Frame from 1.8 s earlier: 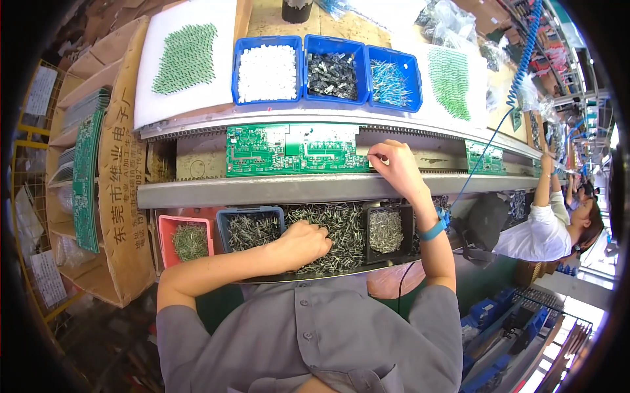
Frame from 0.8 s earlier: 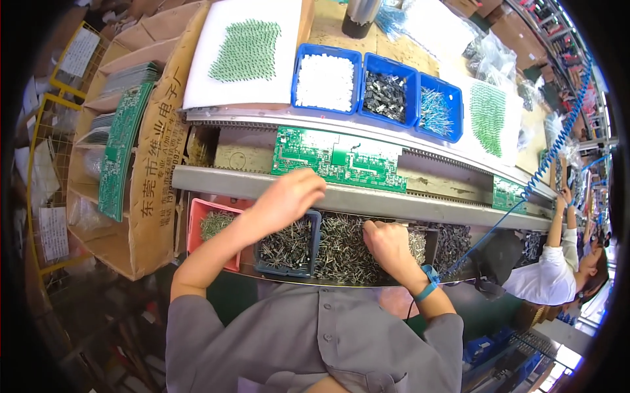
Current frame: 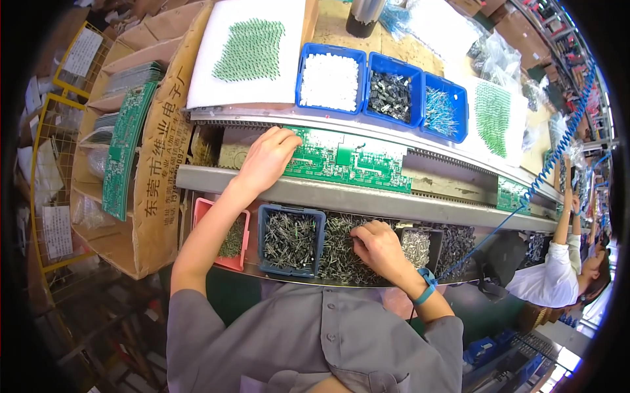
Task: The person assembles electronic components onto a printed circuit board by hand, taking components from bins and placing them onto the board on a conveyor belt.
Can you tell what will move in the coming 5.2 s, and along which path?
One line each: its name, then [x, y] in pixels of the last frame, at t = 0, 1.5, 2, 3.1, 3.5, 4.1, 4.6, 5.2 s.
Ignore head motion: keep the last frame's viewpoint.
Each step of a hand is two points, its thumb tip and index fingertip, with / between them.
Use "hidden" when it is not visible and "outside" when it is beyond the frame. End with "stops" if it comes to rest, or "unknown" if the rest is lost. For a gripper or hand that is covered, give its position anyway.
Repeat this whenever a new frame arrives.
small black leaded component: hidden [367, 222] [385, 168] [380, 159] hidden hidden hidden hidden
small black leaded component: hidden hidden hidden hidden [312, 165] [308, 139] [309, 140] [315, 141]
left hand: [293, 150]/[296, 143] [299, 153]/[306, 142] [345, 237]/[344, 236] [342, 244]/[344, 240] [302, 166]/[307, 163] [296, 149]/[303, 138] [296, 149]/[306, 138] [300, 149]/[309, 140]
right hand: [357, 243]/[355, 236] [371, 226]/[372, 221] [390, 172]/[387, 167] [382, 165]/[382, 156] [380, 233]/[379, 230] [372, 236]/[376, 235] [370, 237]/[370, 233] [389, 193]/[383, 188]

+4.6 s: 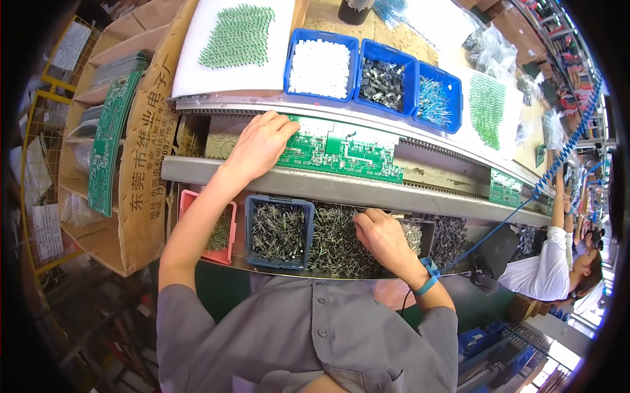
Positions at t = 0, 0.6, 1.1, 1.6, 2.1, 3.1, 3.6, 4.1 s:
small black leaded component: hidden [370, 178] [366, 146] [367, 147] hidden hidden hidden hidden
small black leaded component: hidden hidden hidden hidden hidden hidden [362, 207] [359, 145]
left hand: [284, 138]/[295, 126] [288, 137]/[298, 128] [333, 248]/[337, 243] [335, 250]/[333, 248] [332, 236]/[336, 234] [293, 138]/[301, 130] [292, 138]/[302, 129] [336, 214]/[337, 209]
right hand: [360, 227]/[361, 224] [380, 183]/[375, 178] [375, 152]/[369, 148] [372, 151]/[370, 146] [369, 195]/[370, 191] [357, 234]/[352, 226] [368, 211]/[368, 206] [367, 149]/[362, 147]

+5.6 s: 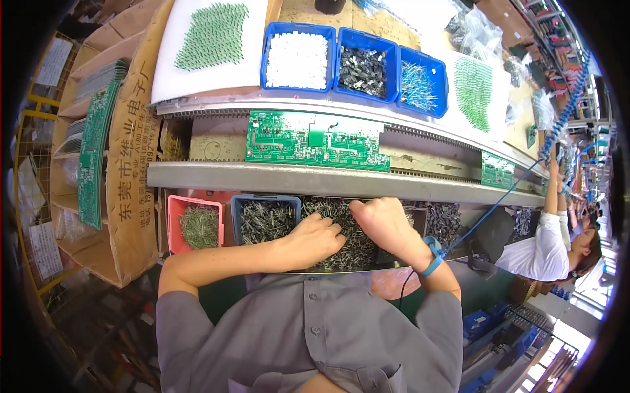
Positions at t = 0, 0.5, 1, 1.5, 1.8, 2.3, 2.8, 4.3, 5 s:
small black leaded component: hidden hidden hidden [345, 147] [338, 134] [338, 134] [337, 136] [339, 134] hidden
small black leaded component: hidden hidden hidden hidden hidden hidden [332, 216] [276, 143] [289, 123]
left hand: [327, 246]/[329, 243] [335, 237]/[340, 232] [341, 227]/[341, 226] [339, 229]/[340, 227] [335, 237]/[339, 233] [327, 237]/[335, 229] [319, 224]/[327, 216] [268, 147]/[273, 141] [277, 136]/[287, 120]
right hand: [356, 214]/[359, 214] [367, 218]/[368, 218] [364, 221]/[366, 221] [352, 151]/[349, 146] [346, 137]/[341, 136] [346, 137]/[342, 134] [345, 141]/[340, 137] [345, 141]/[342, 133] [278, 245]/[278, 240]

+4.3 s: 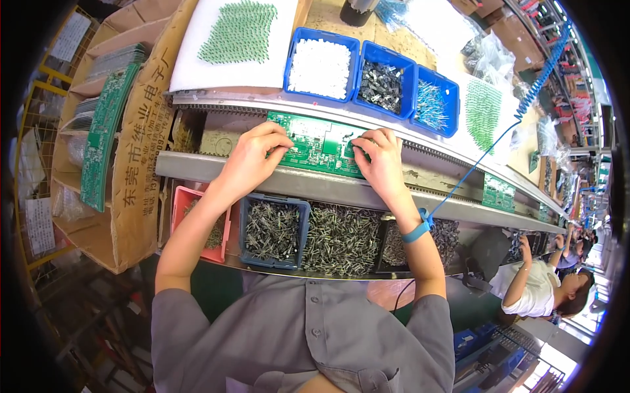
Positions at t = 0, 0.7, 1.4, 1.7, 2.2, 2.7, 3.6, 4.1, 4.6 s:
small black leaded component: [291, 146] [305, 128] [307, 128] [310, 130] hidden hidden hidden hidden hidden
small black leaded component: hidden hidden hidden hidden [367, 181] [388, 151] [382, 154] [379, 154] hidden
small black leaded component: hidden hidden hidden hidden hidden hidden hidden [289, 180] [312, 134]
left hand: [283, 150]/[289, 144] [291, 139]/[304, 124] [291, 139]/[304, 125] [293, 137]/[305, 126] [271, 219]/[270, 215] [254, 234]/[257, 230] [267, 232]/[269, 227] [283, 184]/[285, 176] [306, 138]/[310, 131]
right hand: [357, 151]/[355, 143] [281, 247]/[282, 242] [279, 247]/[279, 243] [275, 254]/[273, 246] [371, 185]/[372, 178] [391, 152]/[394, 146] [386, 157]/[385, 151] [381, 158]/[381, 153] [402, 240]/[402, 237]

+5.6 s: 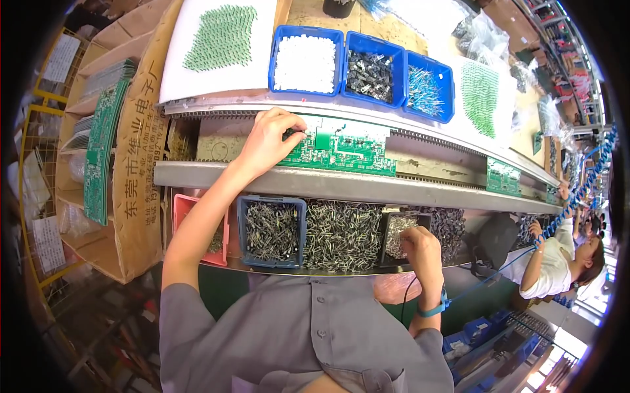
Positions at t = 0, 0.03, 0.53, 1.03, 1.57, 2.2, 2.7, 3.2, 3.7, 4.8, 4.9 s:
small silver metal terminal: hidden hidden hidden [408, 227] [368, 169] [361, 160] hidden hidden hidden hidden hidden
small silver metal terminal: hidden hidden hidden hidden hidden hidden hidden [331, 169] [276, 152] hidden hidden
small silver metal terminal: hidden hidden hidden hidden hidden hidden hidden hidden hidden [404, 229] [394, 221]
left hand: [300, 138]/[301, 129] [300, 138]/[301, 129] [301, 140]/[301, 133] [302, 142]/[302, 136] [399, 258]/[400, 252] [403, 253]/[406, 246] [412, 256]/[410, 251] [320, 180]/[321, 175] [270, 155]/[272, 150] [262, 166]/[272, 153] [275, 168]/[282, 158]
right hand: [406, 242]/[405, 237] [407, 241]/[405, 237] [409, 237]/[407, 236] [412, 232]/[410, 226] [373, 172]/[375, 168] [365, 165]/[364, 160] [386, 177]/[378, 163] [403, 244]/[405, 234] [409, 236]/[408, 236] [407, 233]/[407, 229] [397, 225]/[397, 220]

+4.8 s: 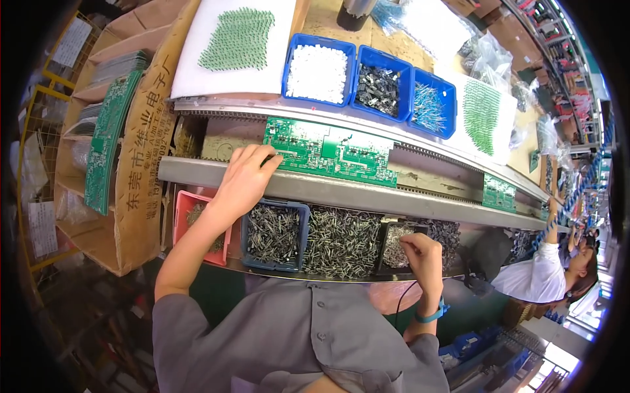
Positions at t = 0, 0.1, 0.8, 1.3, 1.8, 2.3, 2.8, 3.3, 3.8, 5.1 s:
small silver metal terminal: [401, 240] [392, 231] [340, 223] [340, 221] [352, 170] [349, 169] hidden hidden hidden hidden
small silver metal terminal: hidden hidden hidden hidden [312, 177] [293, 157] [294, 156] hidden hidden hidden
left hand: [267, 170]/[278, 158] [280, 173]/[288, 163] [335, 219]/[340, 214] [334, 225]/[342, 216] [305, 180]/[309, 177] [284, 159]/[287, 154] [286, 159]/[289, 156] [284, 163]/[287, 163] [276, 173]/[285, 160] [209, 234]/[206, 226]
right hand: [403, 244]/[403, 240] [395, 235]/[394, 230] [347, 227]/[342, 220] [351, 227]/[346, 221] [362, 173]/[355, 169] [359, 173]/[352, 169] [379, 187]/[371, 174] [444, 223]/[446, 213] [429, 248]/[439, 231] [338, 163]/[332, 158]

